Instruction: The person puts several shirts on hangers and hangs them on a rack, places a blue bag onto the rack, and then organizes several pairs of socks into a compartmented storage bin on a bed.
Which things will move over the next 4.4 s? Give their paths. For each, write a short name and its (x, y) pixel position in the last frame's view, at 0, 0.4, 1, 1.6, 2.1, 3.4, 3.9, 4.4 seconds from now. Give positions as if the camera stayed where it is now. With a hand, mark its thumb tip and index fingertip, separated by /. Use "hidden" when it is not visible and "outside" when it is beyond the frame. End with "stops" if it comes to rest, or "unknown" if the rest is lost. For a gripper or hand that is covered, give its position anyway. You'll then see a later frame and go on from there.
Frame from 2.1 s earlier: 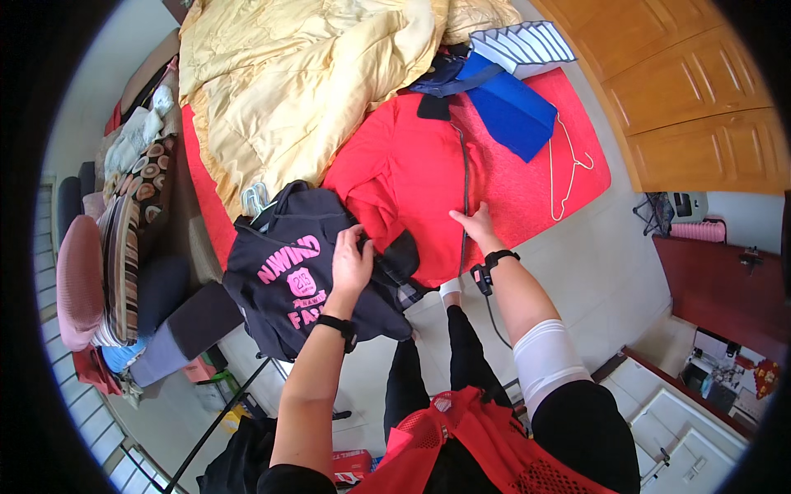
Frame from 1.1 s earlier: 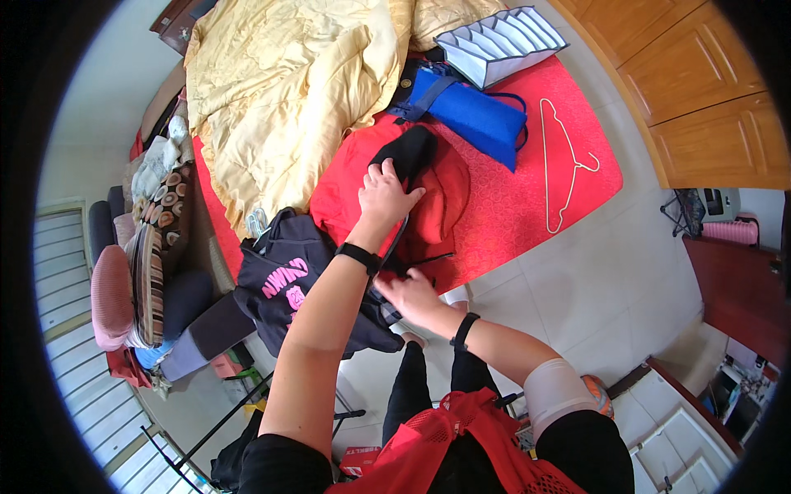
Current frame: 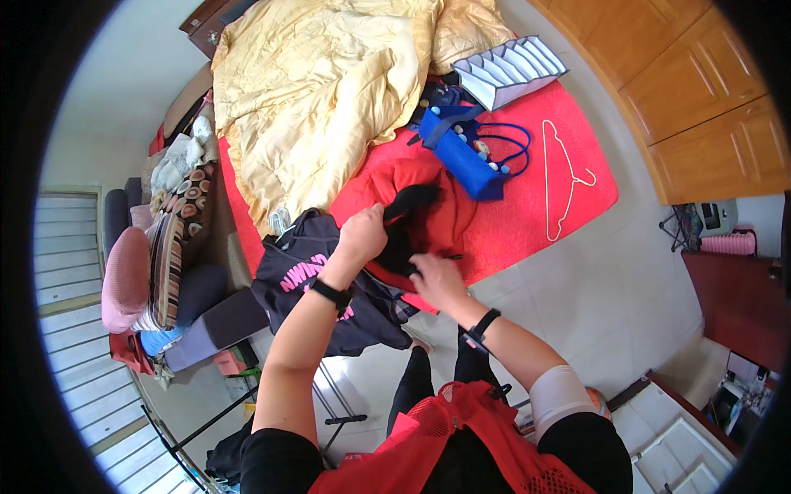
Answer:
red jacket with black collar: (410, 222) (388, 242) (343, 312) (279, 375) (327, 362) (402, 260) (387, 268) (387, 285)
pale yellow wire hanger: (561, 180) (561, 180) (561, 180) (561, 180) (561, 180) (561, 180) (553, 179) (594, 186)
left hand: (376, 220)/(376, 217) (344, 269)/(341, 261) (267, 308)/(259, 295) (185, 365)/(170, 354) (262, 363)/(243, 347) (238, 286)/(225, 269) (231, 311)/(218, 296) (245, 291)/(238, 288)
right hand: (414, 278)/(414, 260) (407, 247)/(423, 206) (410, 260)/(416, 237) (407, 229)/(375, 173) (394, 280)/(396, 263) (553, 226)/(562, 229) (546, 222)/(554, 225) (587, 247)/(591, 237)

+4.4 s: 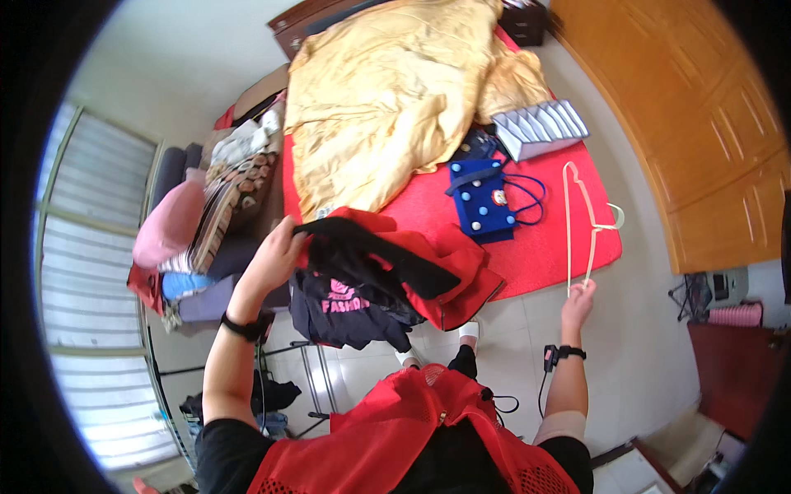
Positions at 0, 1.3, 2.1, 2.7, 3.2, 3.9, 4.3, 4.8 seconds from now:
red jacket with black collar: (402, 262) (314, 317) (290, 317) (291, 325) (317, 313) (326, 315) (315, 319) (324, 318)
pale yellow wire hanger: (583, 228) (337, 324) (379, 323) (377, 321) (335, 309) (342, 286) (310, 280) (306, 273)
left hand: (303, 235)/(297, 234) (301, 238)/(288, 230) (340, 315)/(327, 306) (314, 302)/(299, 275) (285, 253)/(280, 247) (253, 270)/(249, 264) (233, 277)/(229, 269) (229, 276)/(224, 270)
right hand: (579, 287)/(584, 280) (385, 287)/(386, 288) (401, 266)/(397, 265) (381, 267)/(370, 253) (331, 308)/(336, 293) (398, 318)/(406, 306) (416, 300)/(411, 278) (446, 288)/(449, 267)

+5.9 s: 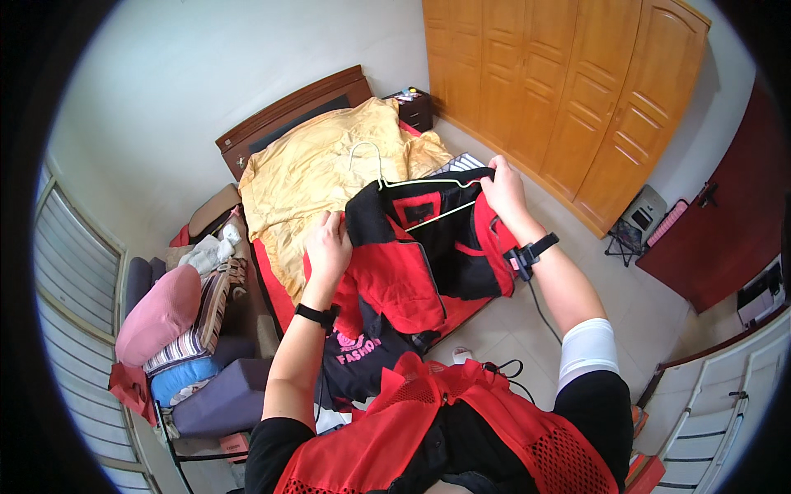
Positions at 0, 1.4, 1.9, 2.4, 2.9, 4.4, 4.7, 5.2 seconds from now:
red jacket with black collar: (414, 253) (409, 257) (406, 261) (398, 272) (393, 309) (269, 460) (260, 467) (244, 460)
pale yellow wire hanger: (389, 194) (394, 190) (398, 195) (385, 194) (338, 258) (202, 447) (205, 461) (205, 478)
left hand: (342, 224)/(341, 222) (343, 215)/(342, 209) (330, 228)/(325, 218) (306, 247)/(292, 235) (362, 261)/(355, 246) (214, 439)/(209, 424) (213, 455)/(210, 446) (206, 473)/(206, 470)
right hand: (487, 178)/(493, 169) (450, 194)/(448, 191) (455, 197)/(453, 194) (451, 191)/(450, 190) (401, 245)/(401, 246) (278, 426)/(258, 418) (261, 441)/(248, 438) (240, 459)/(231, 463)

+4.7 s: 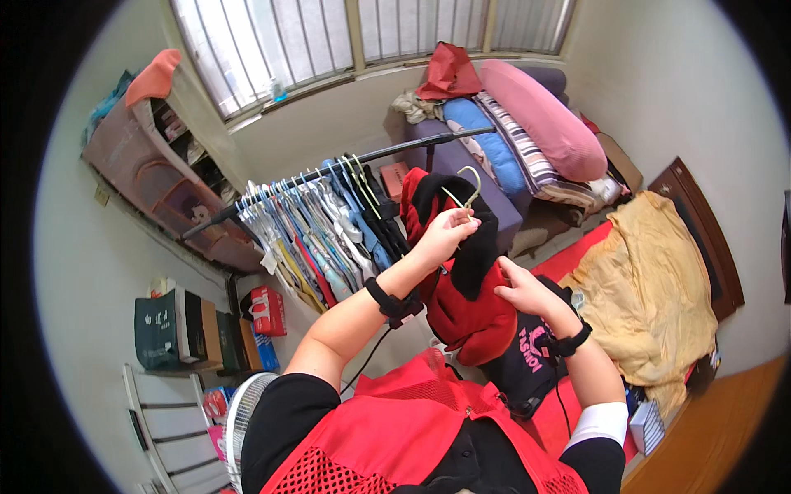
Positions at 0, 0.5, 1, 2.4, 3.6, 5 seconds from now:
red jacket with black collar: (460, 278) (442, 254) (422, 244) (399, 258) (365, 257) (364, 249)
pale yellow wire hanger: (462, 206) (410, 177) (386, 177) (352, 163) hidden hidden
left hand: (474, 222)/(476, 211) (421, 183)/(420, 180) (401, 182)/(397, 183) (389, 183)/(387, 149) (385, 189)/(384, 153) (540, 298)/(541, 279)
right hand: (496, 289)/(496, 269) (450, 238)/(441, 221) (424, 231)/(418, 218) (371, 225)/(362, 204) (338, 267)/(339, 228) (581, 339)/(583, 336)

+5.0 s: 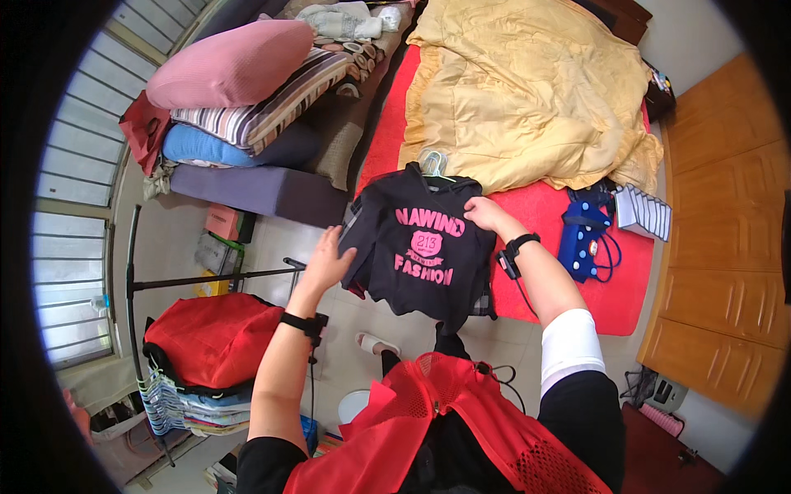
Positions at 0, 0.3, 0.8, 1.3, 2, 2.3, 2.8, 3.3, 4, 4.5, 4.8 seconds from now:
black hoodie with pink lettering on hanger: (425, 247) (425, 247) (421, 247) (418, 250) (414, 251) (413, 253) (415, 251) (407, 251) (358, 313) (309, 361) (276, 361)
black and gray plaid top on hanger: (484, 300) (484, 300) (484, 300) (484, 300) (484, 300) (407, 200) (407, 198) (405, 204) (403, 297) (333, 362) (288, 367)
left hand: (352, 249)/(338, 226) (405, 227)/(399, 220) (435, 226)/(428, 221) (433, 222)/(425, 218) (419, 251)/(414, 252) (419, 254)/(414, 257) (423, 253)/(418, 255) (425, 247)/(419, 248) (353, 334)/(346, 330) (284, 370)/(279, 360) (240, 363)/(236, 353)
right hand: (465, 215)/(467, 207) (468, 206)/(468, 197) (456, 185)/(452, 180) (446, 221)/(439, 217) (458, 188)/(451, 183) (446, 198)/(432, 196) (457, 186)/(452, 183) (454, 198)/(448, 203) (401, 291)/(395, 292) (328, 337)/(322, 334) (274, 337)/(269, 336)

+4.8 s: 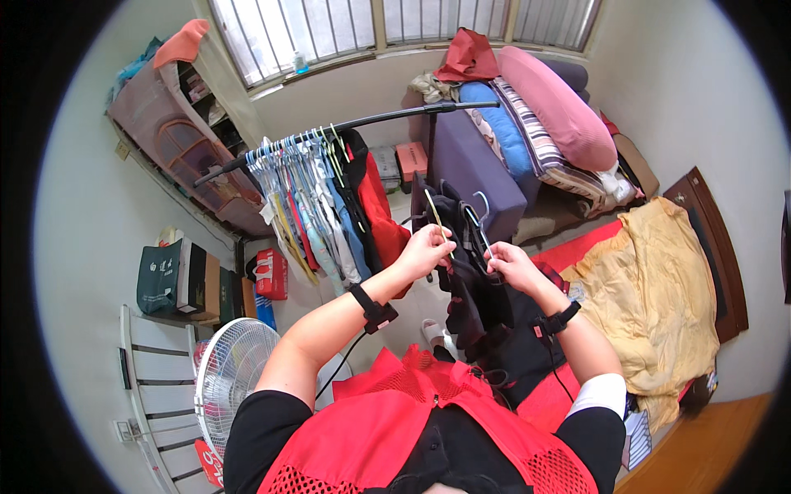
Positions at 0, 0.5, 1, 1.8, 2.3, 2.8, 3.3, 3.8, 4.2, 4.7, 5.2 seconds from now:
black hoodie with pink lettering on hanger: (451, 272) (426, 218) (402, 200) (378, 210) (381, 217) (400, 221) stops
black and gray plaid top on hanger: (486, 284) (459, 227) (426, 203) (395, 220) (393, 227) (400, 222) stops
plain black top on blue hanger: (525, 340) (525, 340) (525, 340) (525, 340) (525, 340) (525, 340) (525, 340) (525, 340) (513, 326) stops
left hand: (457, 243)/(453, 235) (419, 187)/(415, 182) (389, 154)/(384, 150) (359, 170)/(352, 164) (360, 173)/(350, 162) (399, 216)/(396, 210) (502, 292)/(498, 286) (540, 321)/(537, 318) (545, 324)/(542, 323) (557, 322)/(551, 317) (549, 322)/(548, 321)
right hand: (491, 262)/(488, 258) (451, 195)/(447, 192) (413, 162)/(408, 160) (369, 179)/(366, 175) (370, 179)/(370, 164) (409, 228)/(413, 215) (536, 322)/(535, 318) (560, 343)/(561, 340) (566, 326)/(571, 321) (564, 332)/(562, 328) (572, 320)/(573, 315)

